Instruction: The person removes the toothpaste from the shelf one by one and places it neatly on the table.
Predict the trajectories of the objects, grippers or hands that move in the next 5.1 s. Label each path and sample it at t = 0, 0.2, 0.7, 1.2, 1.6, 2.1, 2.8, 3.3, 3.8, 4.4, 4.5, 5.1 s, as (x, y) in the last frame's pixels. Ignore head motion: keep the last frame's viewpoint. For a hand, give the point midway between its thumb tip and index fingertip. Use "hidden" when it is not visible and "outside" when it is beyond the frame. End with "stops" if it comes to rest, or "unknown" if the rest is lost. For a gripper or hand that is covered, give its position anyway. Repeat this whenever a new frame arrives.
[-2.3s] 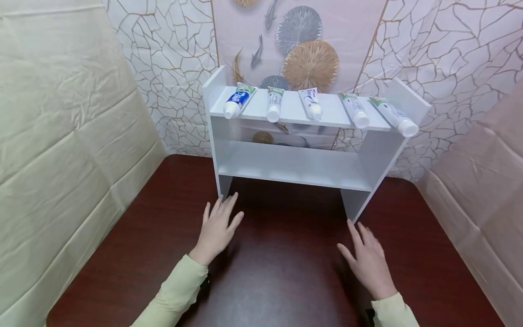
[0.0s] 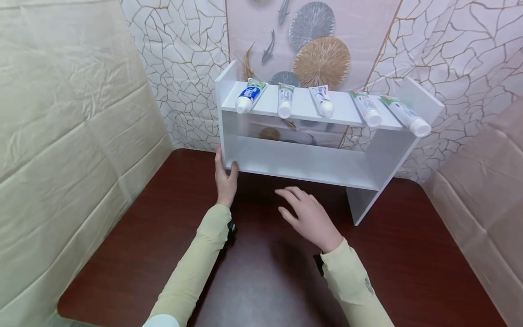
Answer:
blue and green Crest toothpaste tube: (250, 94) (250, 94) (250, 94) (250, 94) (251, 94) (247, 99) (246, 101) (247, 104) (246, 110) (248, 123) (249, 125) (259, 153)
right hand: (282, 200) (274, 185) (258, 150) (251, 113) (249, 107) (249, 113) (248, 110) (253, 115) (253, 124) (257, 140) (257, 143) (269, 167)

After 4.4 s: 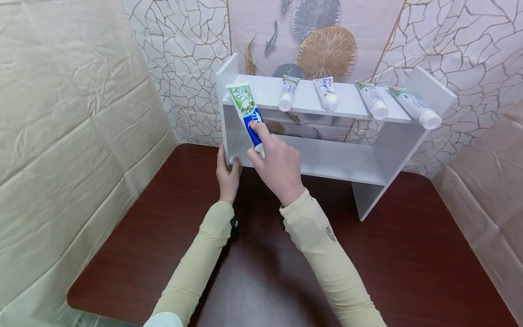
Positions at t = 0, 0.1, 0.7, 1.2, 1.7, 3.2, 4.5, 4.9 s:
blue and green Crest toothpaste tube: (250, 118) (251, 120) (262, 149) (274, 176) (282, 203) (276, 225) (276, 228) (276, 229)
right hand: (258, 136) (259, 139) (271, 162) (282, 183) (288, 206) (277, 234) (278, 236) (279, 228)

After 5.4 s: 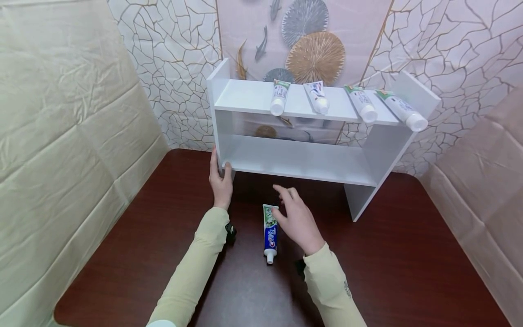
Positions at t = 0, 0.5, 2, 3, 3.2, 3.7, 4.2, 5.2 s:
slim white toothpaste tube with green and orange end: (279, 96) (279, 96) (279, 97) (276, 101) (277, 102) (279, 104) (283, 110) (291, 127)
right hand: (277, 196) (281, 165) (278, 109) (280, 108) (283, 109) (283, 112) (287, 118) (295, 141)

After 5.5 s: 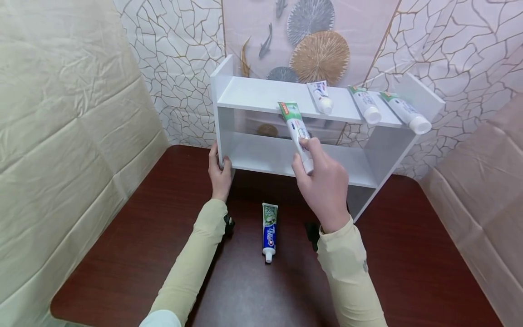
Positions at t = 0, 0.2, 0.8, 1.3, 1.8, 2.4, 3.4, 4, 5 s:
slim white toothpaste tube with green and orange end: (298, 134) (302, 146) (306, 169) (310, 195) (316, 212) (316, 223) (305, 232) stops
right hand: (303, 149) (308, 158) (315, 178) (319, 196) (325, 211) (321, 217) (308, 238) (307, 243) (308, 243)

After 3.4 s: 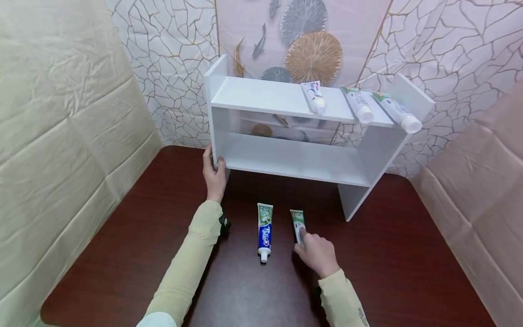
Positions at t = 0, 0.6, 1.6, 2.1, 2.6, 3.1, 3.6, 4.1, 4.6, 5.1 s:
right hand: (303, 237) (302, 242) (303, 242) (305, 238) (305, 207) (319, 160) (325, 124) (319, 111) (319, 116) (324, 121)

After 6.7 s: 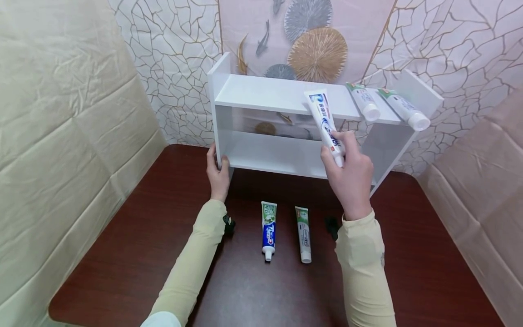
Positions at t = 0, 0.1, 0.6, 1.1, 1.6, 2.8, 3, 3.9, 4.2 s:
white toothpaste tube with blue lettering: (326, 126) (326, 128) (327, 138) (330, 146) (313, 160) (330, 211) (336, 215) (336, 232) (334, 231)
right hand: (334, 140) (334, 142) (338, 155) (341, 161) (330, 174) (346, 216) (351, 220) (341, 239) (338, 240)

